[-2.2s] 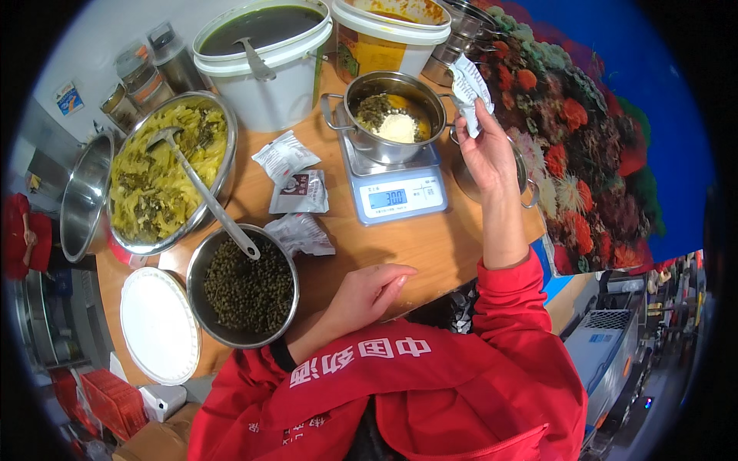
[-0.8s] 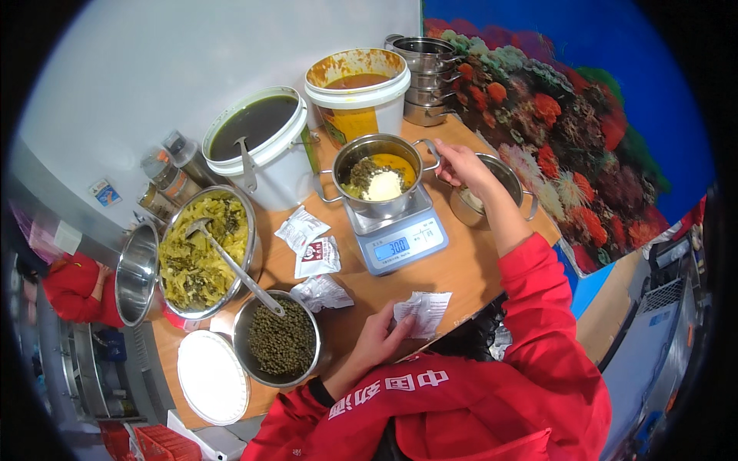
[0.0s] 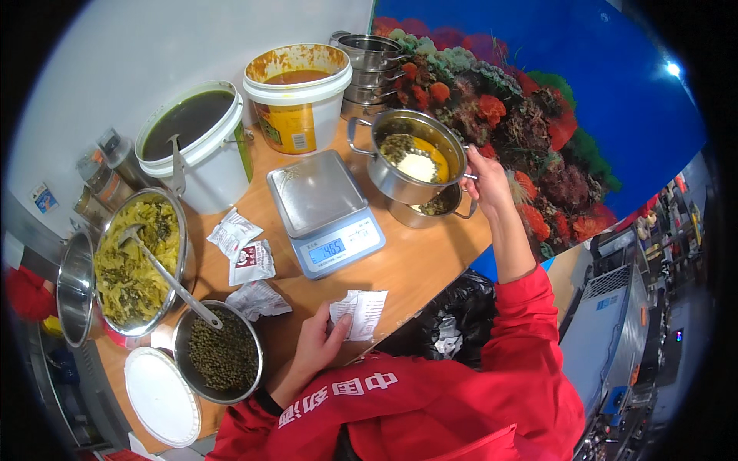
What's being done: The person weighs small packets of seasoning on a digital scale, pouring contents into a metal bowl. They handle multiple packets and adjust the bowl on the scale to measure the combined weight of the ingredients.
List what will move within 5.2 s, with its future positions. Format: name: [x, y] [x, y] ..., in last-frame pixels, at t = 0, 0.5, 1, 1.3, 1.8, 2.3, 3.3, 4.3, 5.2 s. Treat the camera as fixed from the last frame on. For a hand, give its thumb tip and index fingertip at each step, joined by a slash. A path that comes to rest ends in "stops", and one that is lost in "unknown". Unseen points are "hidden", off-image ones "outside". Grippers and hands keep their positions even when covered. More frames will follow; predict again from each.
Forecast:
white seasoning packet: [360, 313] [361, 314] [364, 314] [366, 305] [359, 314] [344, 336] stops
small steel pot with seasonings: [415, 157] [431, 173] [430, 175] stops
red soft tissue pack: [116, 335] [116, 335] [116, 335] [116, 335] [116, 335] [116, 335] [128, 314] [125, 322] [93, 354]
left hand: [349, 320]/[344, 305] [352, 319]/[346, 308] [352, 318]/[348, 306] [356, 313]/[348, 297] [351, 302]/[336, 276] [235, 396]/[239, 383] [113, 319]/[115, 319] [109, 323]/[108, 325] [92, 376]/[88, 376]
right hand: [473, 146]/[465, 169] [485, 164]/[476, 184] [483, 169]/[474, 186] [487, 168]/[478, 184] [508, 186]/[502, 175] [399, 195]/[389, 187] [414, 209]/[404, 206] [405, 217]/[397, 214] [316, 240]/[304, 241]

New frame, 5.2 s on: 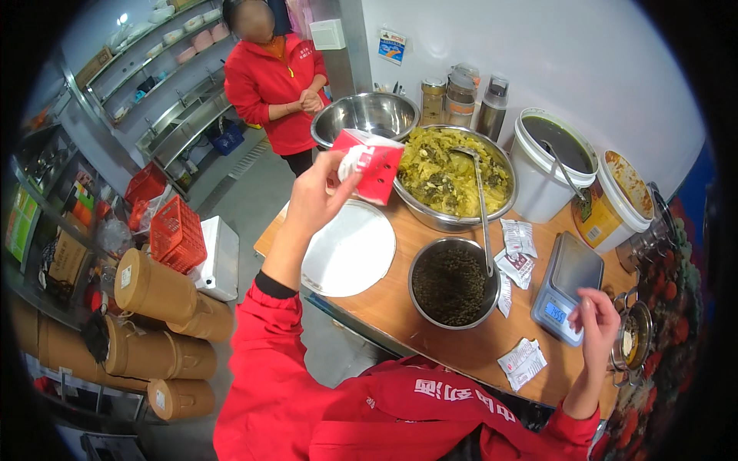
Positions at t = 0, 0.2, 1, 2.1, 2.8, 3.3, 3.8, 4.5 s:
red soft tissue pack: [368, 166] [389, 190] [413, 221] [405, 216] [390, 219] [383, 210] [374, 206] [358, 204]
white tissue sheet: [355, 160] [375, 180] [407, 201] [415, 209] [406, 213] [409, 214] [436, 185] [612, 283]
left hand: [351, 172]/[343, 166] [369, 194]/[361, 190] [400, 227]/[392, 209] [401, 231]/[401, 184] [391, 231]/[384, 200] [389, 233]/[377, 199] [367, 212]/[361, 182] [351, 200]/[341, 180]
right hand: [585, 299]/[579, 293] [522, 264]/[515, 250] [437, 230]/[444, 223] [431, 239]/[435, 222] [444, 227]/[441, 218] [438, 217]/[441, 209] [495, 171]/[485, 160] [639, 273]/[639, 259]

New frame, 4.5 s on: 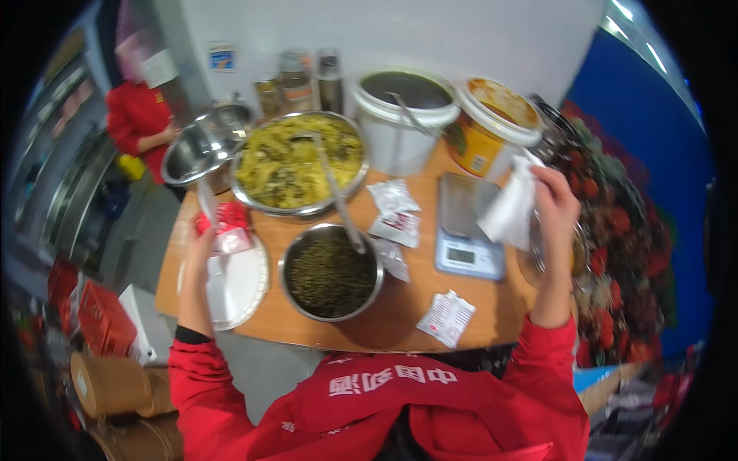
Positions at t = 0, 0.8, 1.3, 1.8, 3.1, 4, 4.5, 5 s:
white tissue sheet: [512, 205] [457, 184] [461, 181] [450, 159] hidden [458, 270] [476, 221] hidden
left hand: [217, 226]/[204, 209] [335, 316]/[347, 314] [421, 336]/[439, 330] [422, 323]/[438, 320] [419, 326]/[436, 320] [421, 292]/[429, 277] [445, 277]/[447, 267] [460, 282]/[461, 285]
right hand: [541, 185]/[535, 172] [464, 186]/[461, 179] [464, 187]/[462, 184] [454, 162]/[456, 163] [465, 173]/[463, 175] [471, 268]/[458, 256] [483, 232]/[486, 217] [462, 154]/[466, 153]

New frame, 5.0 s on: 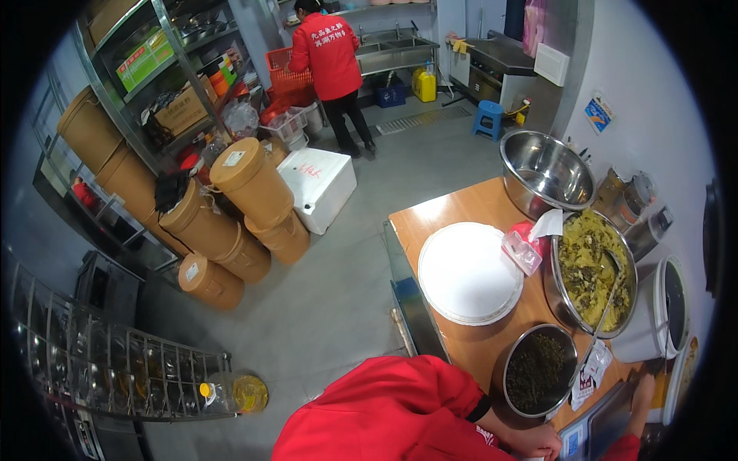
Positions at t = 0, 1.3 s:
left hand: [549, 455]/[547, 458] [528, 453]/[536, 457]
right hand: [640, 374]/[641, 377] outside

